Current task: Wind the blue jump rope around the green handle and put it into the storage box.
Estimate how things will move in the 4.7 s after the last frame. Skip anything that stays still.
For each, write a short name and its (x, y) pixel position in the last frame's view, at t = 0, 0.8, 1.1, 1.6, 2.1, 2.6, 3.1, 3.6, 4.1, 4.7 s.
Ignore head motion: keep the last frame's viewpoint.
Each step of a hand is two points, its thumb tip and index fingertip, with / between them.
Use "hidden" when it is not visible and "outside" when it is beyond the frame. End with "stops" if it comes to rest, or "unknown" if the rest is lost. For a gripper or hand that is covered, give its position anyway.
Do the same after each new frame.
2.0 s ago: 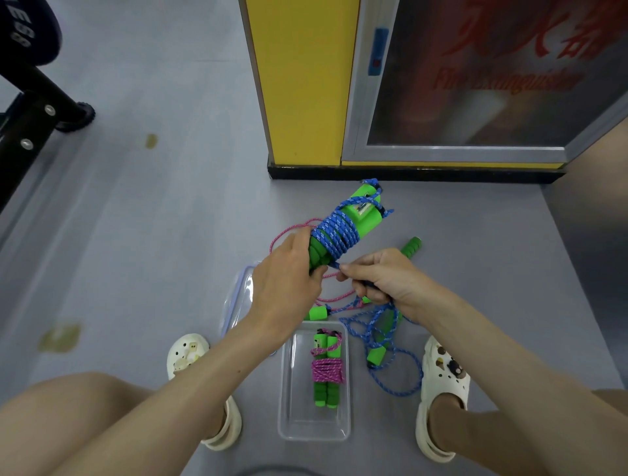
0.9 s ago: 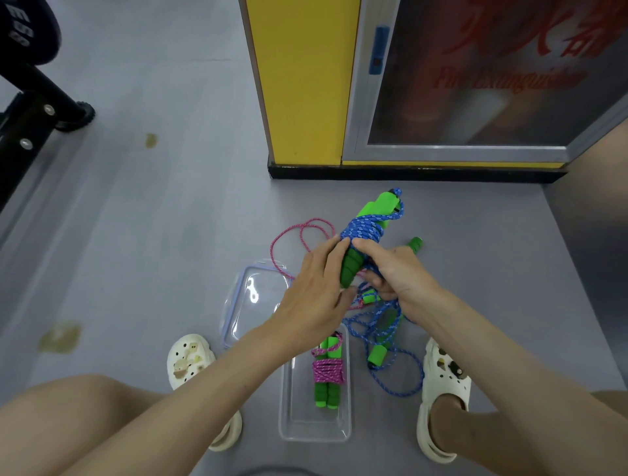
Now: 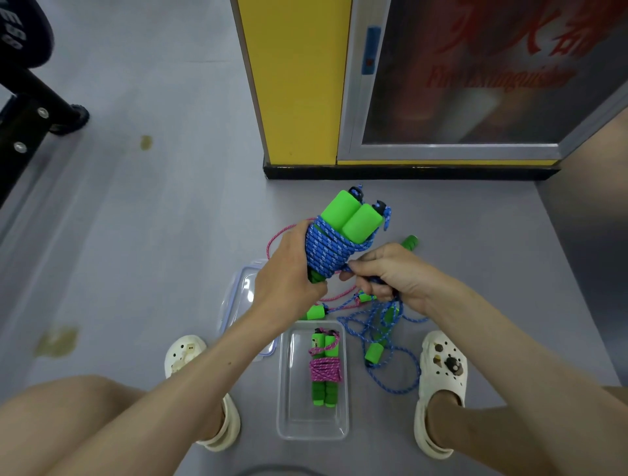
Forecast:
blue jump rope with green handles: (329, 248) (339, 244) (332, 246) (343, 248) (329, 262) (312, 255) (308, 255) (300, 250) (289, 241) (336, 270)
left hand: (328, 279)/(315, 220) (336, 275)/(335, 218) (289, 293)/(323, 230) (355, 276)/(331, 224) (340, 263)/(341, 256) (328, 258)/(312, 235) (326, 257)/(308, 236) (318, 252)/(298, 235) (307, 239)/(285, 228) (352, 278)/(337, 256)
right hand: (347, 264)/(343, 281) (355, 227)/(352, 264) (348, 257)/(338, 265) (352, 228)/(351, 247) (340, 239)/(349, 267) (363, 257)/(364, 273) (397, 264)/(389, 264) (401, 258)/(405, 242) (390, 249)/(389, 234) (373, 279)/(357, 243)

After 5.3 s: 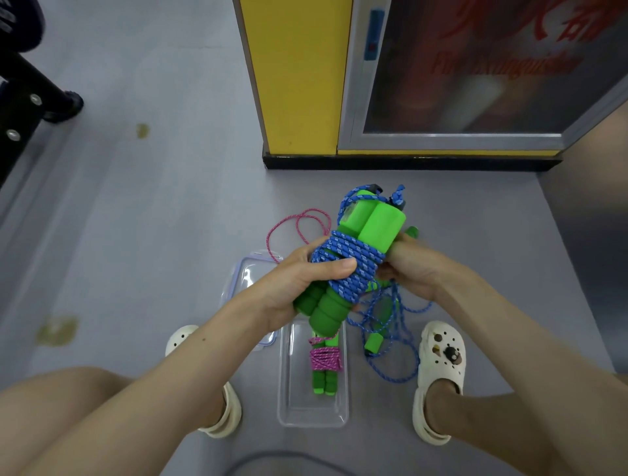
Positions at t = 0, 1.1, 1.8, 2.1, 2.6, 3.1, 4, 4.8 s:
blue jump rope with green handles: (349, 263) (321, 234) (346, 241) (342, 232) (331, 227) (332, 231) (336, 222) (334, 228)
left hand: (359, 275)/(365, 254) (345, 249)/(316, 218) (360, 261)/(342, 200) (360, 255)/(344, 231) (349, 253)/(326, 212) (352, 262)/(327, 203) (352, 249)/(334, 200) (350, 253)/(331, 212)
right hand: (355, 254)/(361, 257) (351, 247)/(347, 266) (343, 221)/(355, 254) (351, 215)/(370, 245) (349, 207)/(364, 247) (355, 224)/(356, 252) (363, 217)/(360, 209) (350, 221)/(356, 216)

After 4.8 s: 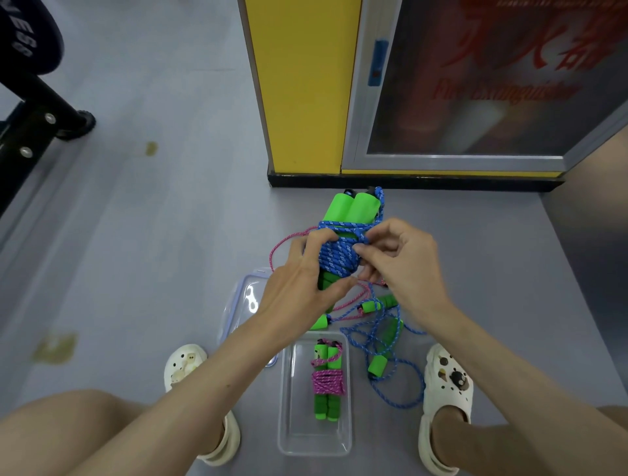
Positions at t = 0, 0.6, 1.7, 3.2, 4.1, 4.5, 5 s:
blue jump rope with green handles: (339, 251) (339, 256) (334, 266) (340, 290) (338, 302) (346, 286) (342, 285)
left hand: (356, 278)/(337, 236) (359, 280)/(330, 251) (335, 301)/(330, 264) (343, 312)/(338, 262) (339, 321)/(330, 281) (348, 309)/(339, 263) (346, 306)/(335, 258)
right hand: (355, 245)/(361, 240) (357, 250)/(359, 245) (339, 279)/(337, 261) (342, 298)/(345, 287) (336, 308)/(356, 298) (355, 277)/(366, 276) (347, 280)/(348, 277)

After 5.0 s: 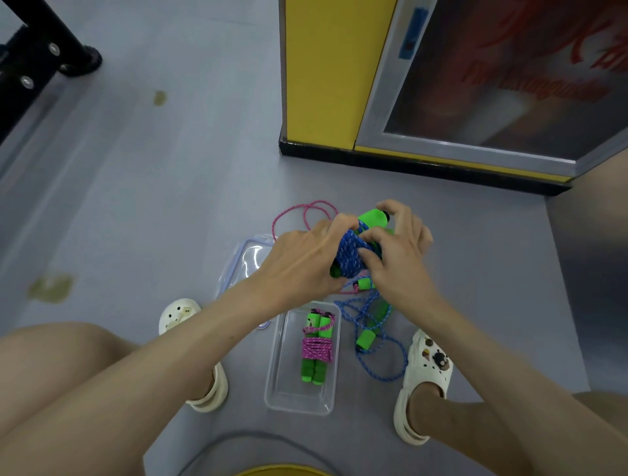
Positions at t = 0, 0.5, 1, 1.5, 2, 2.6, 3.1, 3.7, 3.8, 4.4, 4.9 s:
blue jump rope with green handles: (352, 251) (348, 263) (338, 300) (342, 275) (354, 250) (340, 239) (348, 239) (350, 246) (348, 247) (348, 255) (356, 262)
left hand: (354, 271)/(351, 223) (344, 289)/(349, 224) (329, 323)/(342, 262) (340, 297)/(351, 252) (359, 276)/(355, 233) (349, 260)/(342, 222) (353, 252)/(347, 222) (358, 262)/(350, 230) (361, 264)/(351, 228) (350, 280)/(346, 230) (358, 289)/(358, 238)
right hand: (357, 248)/(358, 245) (367, 267)/(355, 261) (354, 307)/(353, 303) (374, 272)/(375, 268) (397, 255)/(400, 252) (414, 250)/(415, 246) (398, 237)/(407, 217) (373, 236)/(367, 219) (372, 235)/(365, 222) (361, 250)/(359, 235) (371, 245)/(369, 243)

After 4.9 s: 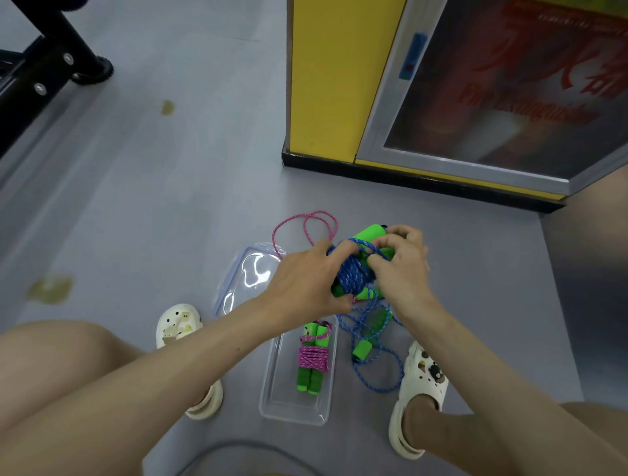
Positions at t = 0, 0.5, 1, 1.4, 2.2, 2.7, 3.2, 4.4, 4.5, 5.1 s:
blue jump rope with green handles: (354, 271) (343, 262) (340, 252) (345, 262) (352, 274) (355, 276) (343, 261) (337, 248) (337, 249) (344, 255)
left hand: (356, 298)/(357, 247) (352, 285)/(343, 244) (350, 270)/(342, 228) (351, 286)/(347, 233) (352, 292)/(352, 250) (353, 293)/(356, 253) (352, 288)/(343, 242) (332, 273)/(333, 236) (338, 269)/(333, 231) (350, 274)/(342, 233)
right hand: (369, 255)/(367, 252) (373, 252)/(375, 216) (361, 246)/(362, 235) (358, 247)/(367, 222) (371, 258)/(366, 260) (380, 258)/(385, 258) (366, 245)/(360, 254) (383, 247)/(376, 247) (387, 244)/(381, 244) (389, 235)/(390, 237)

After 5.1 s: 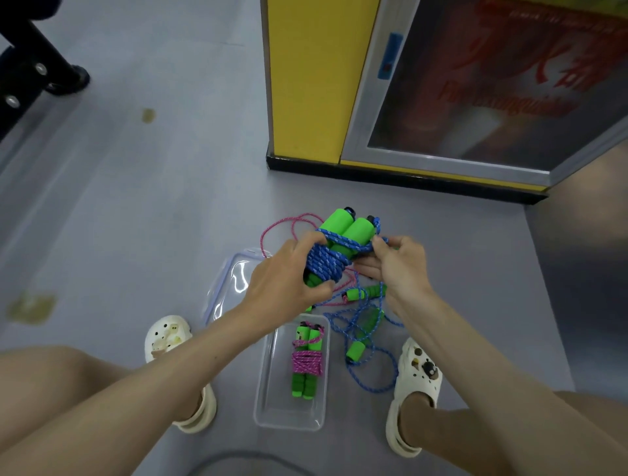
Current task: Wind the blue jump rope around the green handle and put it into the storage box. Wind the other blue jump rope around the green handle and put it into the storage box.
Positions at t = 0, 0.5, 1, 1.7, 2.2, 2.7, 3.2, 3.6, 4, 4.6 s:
blue jump rope with green handles: (329, 259) (325, 247) (309, 286) (294, 375) (277, 372) (277, 375) (277, 373) (276, 372) (277, 379) (277, 379)
left hand: (335, 279)/(325, 238) (320, 254)/(318, 242) (313, 293)/(297, 284) (289, 380)/(281, 367) (282, 384)/(281, 373) (290, 394)/(292, 376) (283, 386)/(289, 362) (290, 376)/(293, 358) (283, 325)/(291, 317) (286, 305)/(288, 298)
right hand: (373, 237)/(374, 238) (381, 215)/(369, 226) (340, 278)/(322, 300) (286, 389)/(296, 384) (285, 384)/(285, 380) (294, 371)/(295, 347) (293, 373)/(294, 344) (311, 358)/(305, 348) (338, 332)/(333, 328) (328, 317)/(329, 323)

